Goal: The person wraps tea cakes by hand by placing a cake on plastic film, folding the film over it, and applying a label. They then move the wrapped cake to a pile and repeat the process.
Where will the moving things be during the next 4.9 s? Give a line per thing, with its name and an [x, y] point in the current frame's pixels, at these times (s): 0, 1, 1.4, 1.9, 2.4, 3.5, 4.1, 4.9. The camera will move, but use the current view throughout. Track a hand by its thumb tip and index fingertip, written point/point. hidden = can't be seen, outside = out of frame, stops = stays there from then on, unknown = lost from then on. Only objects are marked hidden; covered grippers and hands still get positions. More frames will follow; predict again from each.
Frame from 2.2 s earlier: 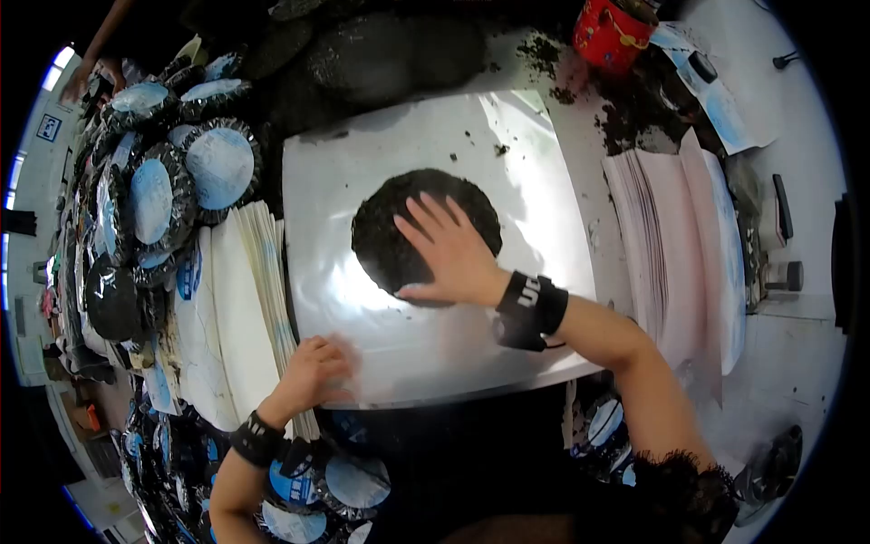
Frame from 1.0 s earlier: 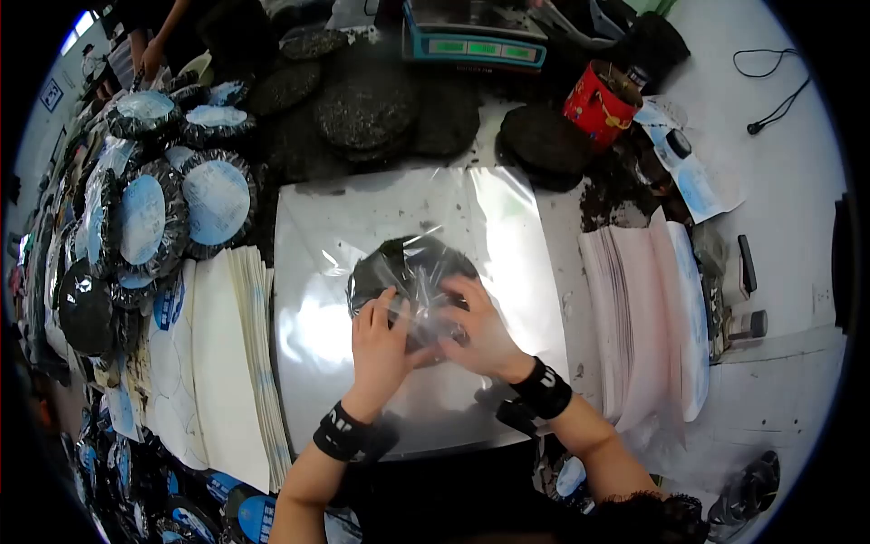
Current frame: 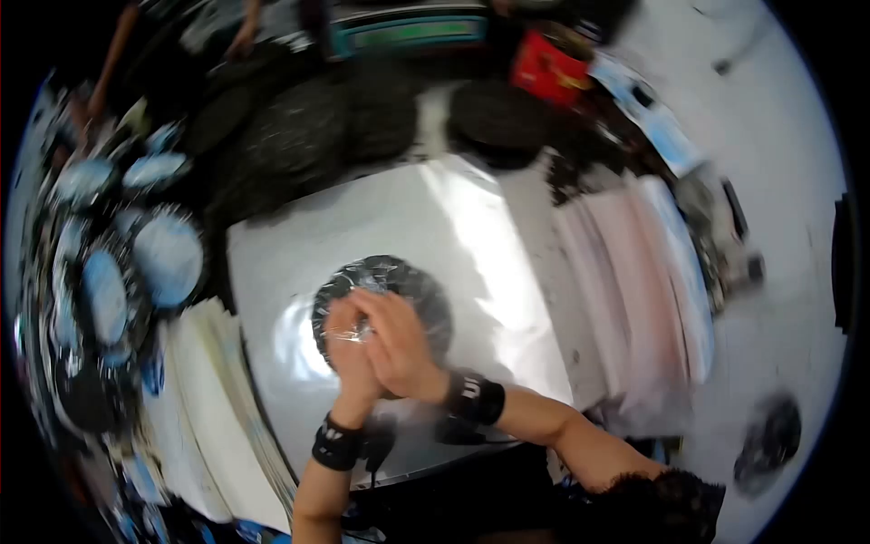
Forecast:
dark round tea cake: [382, 324] [403, 330] [400, 330] [400, 330] [400, 331] [384, 328] [213, 275] hidden
dark round tea cake: hidden hidden hidden hidden hidden [407, 111] [421, 113] [380, 299]
clear plastic film sheet: [382, 321] [403, 330] [400, 330] [400, 330] [400, 331] [384, 328] [213, 275] hidden
round blue label: hidden [708, 334] [709, 328] [703, 335] [705, 329] [378, 324] [203, 277] hidden
left hand: [380, 326]/[359, 298] [409, 333]/[393, 294] [404, 331]/[392, 293] [408, 330]/[393, 290] [407, 331]/[392, 291] [333, 338]/[297, 313] [167, 332]/[168, 318] [348, 314]/[313, 279]
right hand: [363, 334]/[358, 297] [685, 350]/[700, 346] [693, 351]/[702, 349] [700, 337]/[701, 340] [703, 336]/[703, 337] [354, 367]/[336, 314] [457, 160]/[441, 126] [407, 295]/[424, 235]

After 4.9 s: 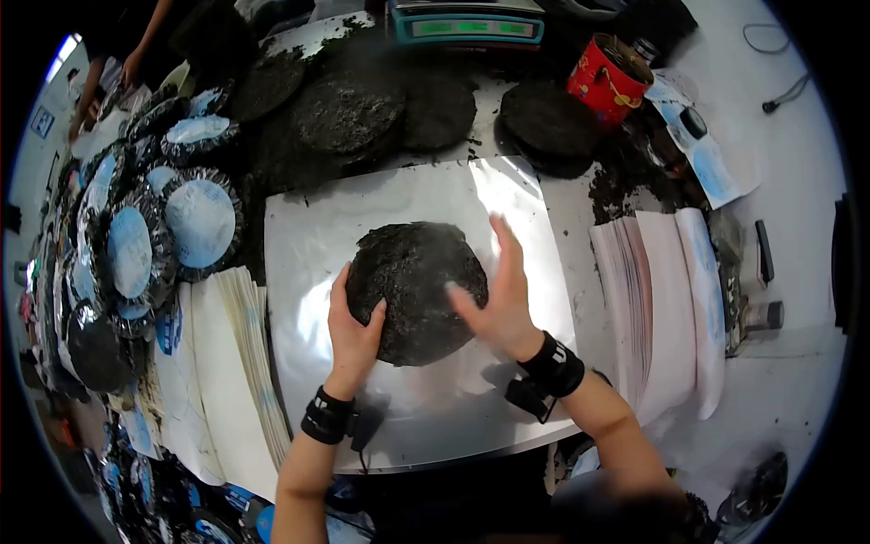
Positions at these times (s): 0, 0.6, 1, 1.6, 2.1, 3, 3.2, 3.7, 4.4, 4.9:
dark round tea cake: [416, 292] [400, 330] [397, 332] [405, 326] [406, 315] [429, 332] [441, 334] [444, 336] [422, 329] [418, 331]
clear plastic film sheet: [419, 313] [404, 340] [388, 333] [406, 310] [411, 312] [426, 330] [437, 333] [443, 336] [418, 326] [417, 330]
round blue label: hidden hidden hidden hidden hidden hidden [723, 316] [721, 310] [428, 335] [415, 332]
left hand: [380, 302]/[349, 263] [333, 454]/[331, 452] [413, 342]/[398, 322] [425, 359]/[389, 312] [429, 362]/[407, 310] [438, 346]/[424, 289] [449, 340]/[432, 290] [447, 339]/[430, 290] [440, 350]/[431, 313] [354, 332]/[329, 309]
right hand: [445, 293]/[468, 235] [385, 375]/[378, 302] [427, 427]/[424, 357] [427, 331]/[433, 304] [411, 342]/[419, 291] [419, 329]/[422, 314] [665, 299]/[683, 293] [706, 315]/[709, 316] [434, 382]/[439, 311] [379, 367]/[367, 312]

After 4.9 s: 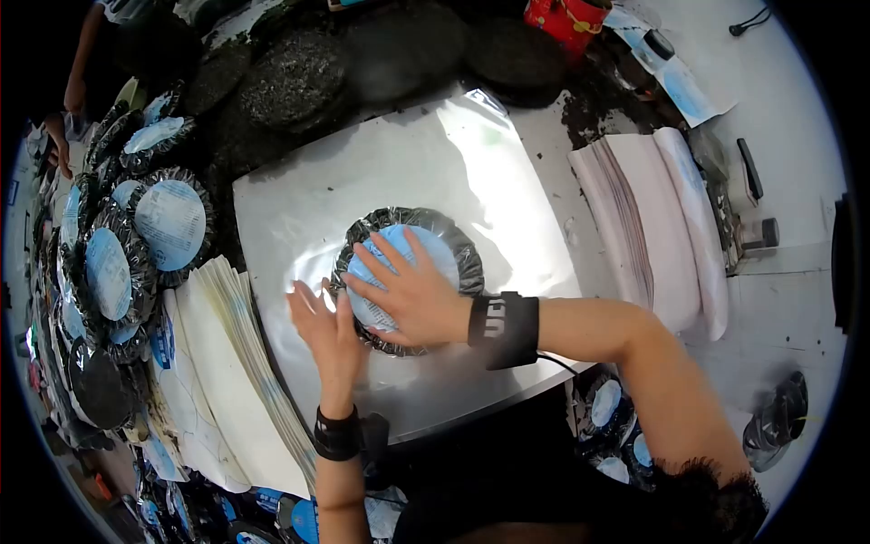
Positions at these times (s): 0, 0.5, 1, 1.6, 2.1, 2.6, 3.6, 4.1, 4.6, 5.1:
dark round tea cake: [406, 280] [325, 283] hidden hidden hidden hidden hidden hidden hidden hidden
dark round tea cake: [405, 52] [403, 39] [396, 41] [392, 247] [397, 273] [396, 275] [387, 270] [386, 266] [396, 273] [412, 276]
clear plastic film sheet: [406, 280] [325, 283] hidden hidden hidden hidden hidden hidden hidden hidden
clear plastic film sheet: hidden [409, 269] [409, 269] [409, 269] [407, 280] [407, 279] [383, 232] [391, 258] [397, 270] [394, 279]
round blue label: [402, 279] [314, 277] hidden hidden hidden hidden hidden hidden hidden hidden
left hand: [342, 297]/[313, 279] [263, 322]/[249, 308] [268, 363]/[268, 349] [368, 271]/[320, 244] [334, 423]/[331, 411] [351, 433]/[348, 426] [427, 318]/[371, 271] [418, 293]/[364, 230] [402, 271]/[361, 238] [438, 295]/[399, 238]
right hand: [374, 328]/[351, 272] [405, 84]/[392, 45] [434, 51]/[426, 10] [419, 253]/[451, 196] [385, 331]/[362, 265] [385, 330]/[371, 254] [413, 305]/[411, 234] [400, 310]/[379, 254] [381, 284]/[376, 243] [427, 292]/[418, 273]

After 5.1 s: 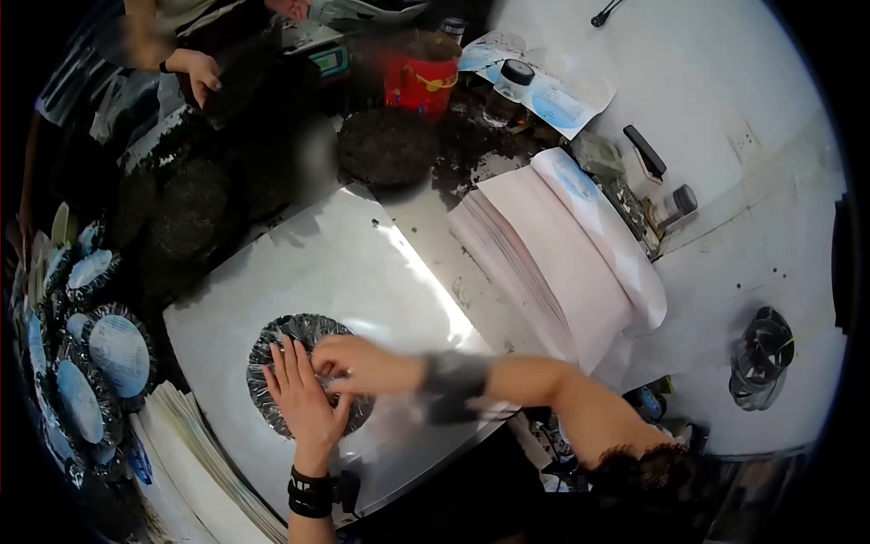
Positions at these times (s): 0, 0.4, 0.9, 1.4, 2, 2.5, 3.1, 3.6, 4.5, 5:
dark round tea cake: [311, 377] [311, 374] [306, 385] [299, 378] [241, 389] hidden hidden hidden hidden hidden
dark round tea cake: hidden [287, 162] [287, 162] [287, 162] [276, 158] [299, 335] [293, 361] [298, 371] [296, 361] [282, 365]
clear plastic film sheet: [311, 377] [311, 374] [307, 383] [301, 377] [239, 389] hidden hidden hidden hidden hidden
clear plastic film sheet: hidden hidden hidden hidden [325, 364] [325, 364] [325, 364] [329, 373] [306, 336] [309, 351]
round blue label: [574, 178] [566, 164] [285, 382] [263, 397] [207, 390] hidden hidden hidden hidden hidden
backing sheet of blue labels: [602, 231] [590, 219] [593, 249] hidden hidden hidden hidden hidden hidden hidden
left hand: [345, 385]/[296, 344] [342, 381]/[296, 343] [326, 377]/[304, 347] [252, 403]/[220, 374] [192, 420]/[186, 411] [277, 418]/[236, 394] [274, 368]/[242, 357] [314, 515]/[309, 510] [350, 411]/[300, 380] [338, 400]/[270, 347]
right hand: [332, 385]/[320, 371] [564, 185]/[575, 182] [354, 390]/[331, 351] [290, 423]/[254, 380] [302, 204]/[271, 163] [317, 396]/[290, 357] [306, 416]/[269, 353] [313, 422]/[271, 368] [347, 400]/[315, 366] [303, 393]/[284, 341]

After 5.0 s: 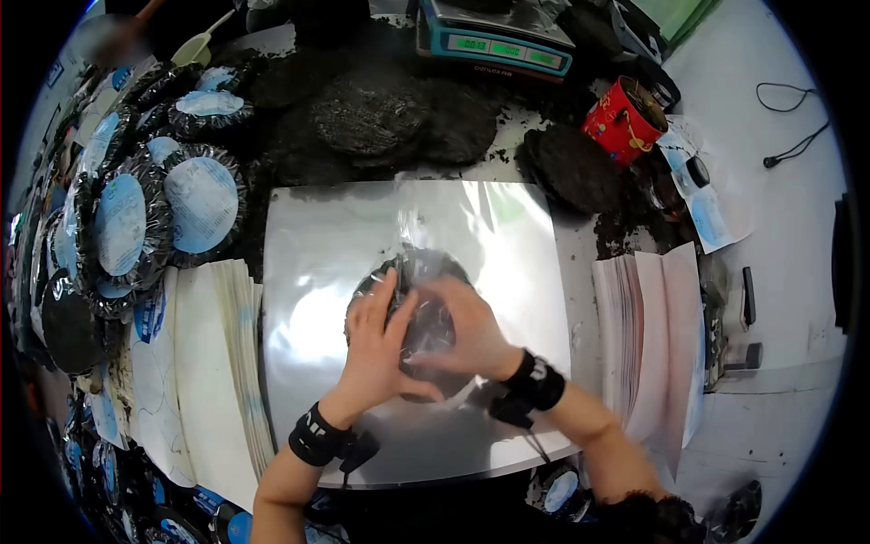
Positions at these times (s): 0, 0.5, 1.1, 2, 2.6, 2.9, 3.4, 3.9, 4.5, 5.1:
dark round tea cake: [415, 322] [418, 343] [420, 349] [467, 362] [435, 342] [436, 342] [406, 351] hidden hidden hidden
dark round tea cake: [576, 169] [576, 169] [576, 169] [576, 169] [576, 169] [576, 169] [567, 167] [581, 182] [418, 328] [412, 350]
clear plastic film sheet: [415, 313] [415, 331] [416, 332] [410, 332] [406, 330] [413, 333] [387, 351] hidden hidden hidden
round blue label: hidden hidden hidden hidden [430, 341] [419, 338] [394, 356] hidden hidden hidden
left hand: [440, 380]/[413, 298] [428, 350]/[424, 313] [438, 353]/[432, 301] [445, 347]/[446, 306] [447, 364]/[450, 331] [350, 347]/[333, 305] [340, 353]/[326, 336] [240, 327]/[249, 312] [382, 329]/[339, 288] [369, 369]/[335, 331]
right hand: [412, 358]/[425, 298] [435, 314]/[443, 290] [514, 354]/[512, 337] [704, 435]/[716, 425] [454, 366]/[450, 301] [384, 377]/[375, 322] [585, 176]/[603, 193] [598, 198]/[593, 192] [432, 320]/[462, 259] [399, 402]/[398, 333]

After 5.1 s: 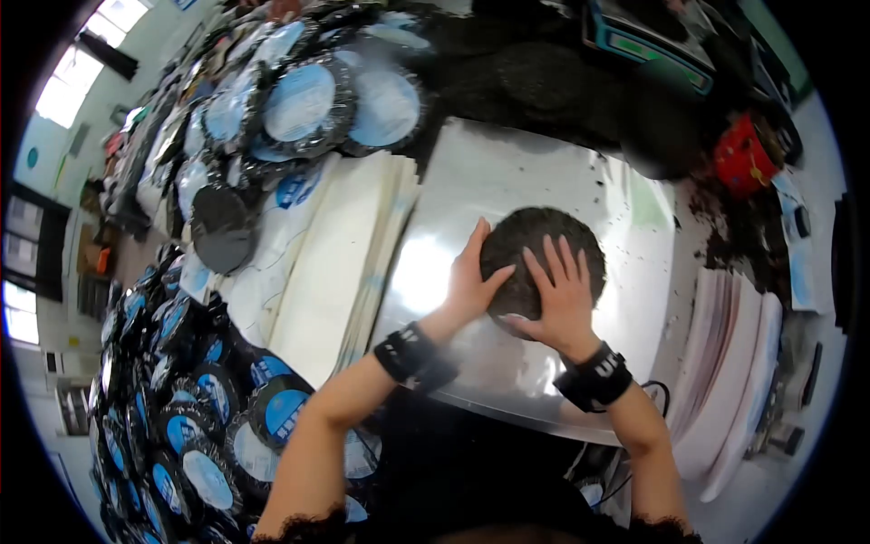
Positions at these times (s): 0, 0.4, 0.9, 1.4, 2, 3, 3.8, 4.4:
clear plastic film sheet: [533, 279] [531, 285] [537, 278] [545, 254] [532, 283] [518, 277] [517, 269] [521, 275]
left hand: [499, 276]/[482, 234] [411, 367]/[410, 361] [522, 291]/[525, 268] [546, 321]/[536, 252] [549, 294]/[549, 233] [565, 293]/[580, 253] stops
right hand: [514, 313]/[538, 247] [509, 315]/[533, 252] [532, 362]/[554, 310] [548, 307]/[566, 266] [555, 267]/[572, 230] [750, 384]/[759, 391] [752, 401]/[752, 407] [724, 369]/[742, 354]

